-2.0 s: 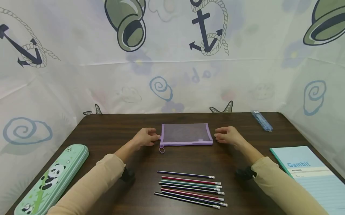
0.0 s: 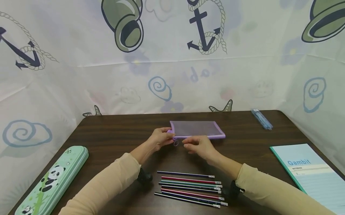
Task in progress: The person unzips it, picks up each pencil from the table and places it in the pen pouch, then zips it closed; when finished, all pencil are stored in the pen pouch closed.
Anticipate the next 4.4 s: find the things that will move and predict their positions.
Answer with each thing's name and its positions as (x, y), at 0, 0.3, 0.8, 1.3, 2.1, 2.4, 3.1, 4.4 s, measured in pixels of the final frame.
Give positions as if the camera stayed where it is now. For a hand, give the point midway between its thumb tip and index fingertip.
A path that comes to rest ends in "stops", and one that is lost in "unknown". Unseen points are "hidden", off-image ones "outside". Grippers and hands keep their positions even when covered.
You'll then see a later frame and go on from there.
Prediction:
purple mesh pen pouch: (196, 130) (200, 130) (201, 131) (199, 131) (195, 130) (189, 130) (186, 130) (189, 131)
left hand: (169, 132) (172, 132) (175, 133) (172, 133) (170, 134) (162, 134) (158, 134) (159, 133)
right hand: (180, 144) (175, 148) (176, 150) (178, 146) (191, 141) (205, 138) (217, 137) (209, 133)

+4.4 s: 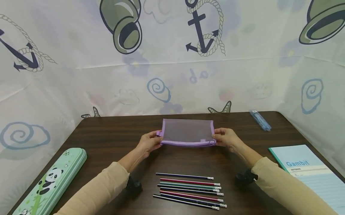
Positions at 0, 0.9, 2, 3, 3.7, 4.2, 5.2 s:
purple mesh pen pouch: (188, 132) (186, 125) (186, 128) (189, 132) (193, 134) (196, 134) (200, 133)
dark blue pencil: (185, 176) (185, 176) (185, 176) (185, 176) (185, 176) (185, 176) (180, 168)
left hand: (158, 135) (179, 140) (185, 137) (188, 142) (186, 149) (178, 170) (170, 168)
right hand: (207, 134) (204, 132) (194, 131) (191, 132) (196, 130) (199, 131) (203, 129)

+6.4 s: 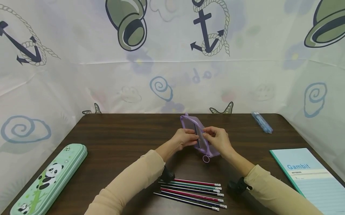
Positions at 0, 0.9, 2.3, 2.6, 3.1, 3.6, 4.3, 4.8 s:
red pencil: (192, 182) (192, 182) (189, 178) (184, 167) (185, 139) (197, 140) (202, 140) (203, 139)
left hand: (192, 134) (197, 143) (180, 176) (174, 167) (182, 138) (192, 136) (196, 136) (199, 140)

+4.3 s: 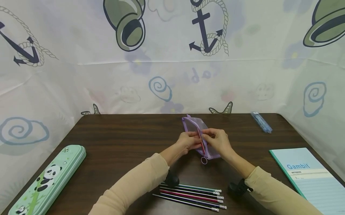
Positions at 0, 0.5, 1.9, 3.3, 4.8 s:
green pencil: (191, 188) (191, 188) (191, 188) (189, 139) (202, 141)
left hand: (196, 137) (198, 140) (182, 184) (185, 138) (197, 137)

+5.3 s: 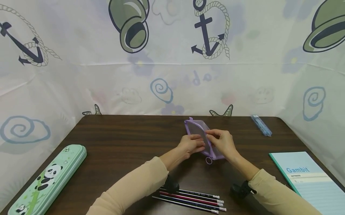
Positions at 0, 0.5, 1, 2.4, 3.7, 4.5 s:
black pencil: (190, 192) (190, 192) (190, 192) (193, 143) (205, 143) hidden
left hand: (198, 139) (189, 184) (184, 188) (189, 137) (198, 137) (199, 161)

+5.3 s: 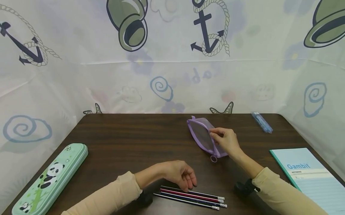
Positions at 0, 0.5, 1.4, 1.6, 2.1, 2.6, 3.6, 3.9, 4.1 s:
black pencil: (192, 193) (193, 186) (187, 150) (191, 142) (201, 140) (204, 142) (206, 139) (205, 133) (205, 133)
left hand: (186, 189) (185, 185) (183, 149) (187, 141) (196, 135) (199, 136) (201, 139) (198, 138) (200, 147)

